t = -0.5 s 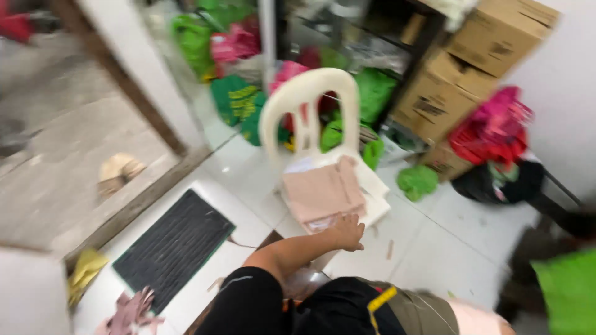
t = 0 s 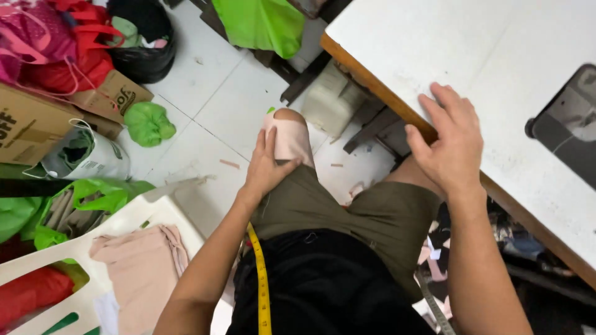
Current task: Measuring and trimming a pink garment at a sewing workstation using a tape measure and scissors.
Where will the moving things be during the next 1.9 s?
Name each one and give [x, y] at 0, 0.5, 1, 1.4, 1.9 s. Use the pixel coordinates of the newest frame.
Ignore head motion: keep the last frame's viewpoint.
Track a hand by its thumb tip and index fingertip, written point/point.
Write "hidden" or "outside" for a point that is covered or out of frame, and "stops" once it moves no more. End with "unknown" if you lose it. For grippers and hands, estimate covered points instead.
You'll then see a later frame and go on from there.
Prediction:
pale pink fabric strip: [291, 141] [334, 67] [482, 197] [482, 302] outside
left hand: [297, 161]/[274, 129] [334, 67]/[338, 78] unknown
right hand: [409, 124]/[419, 96] [387, 138]/[416, 89] [509, 251]/[526, 230] outside outside

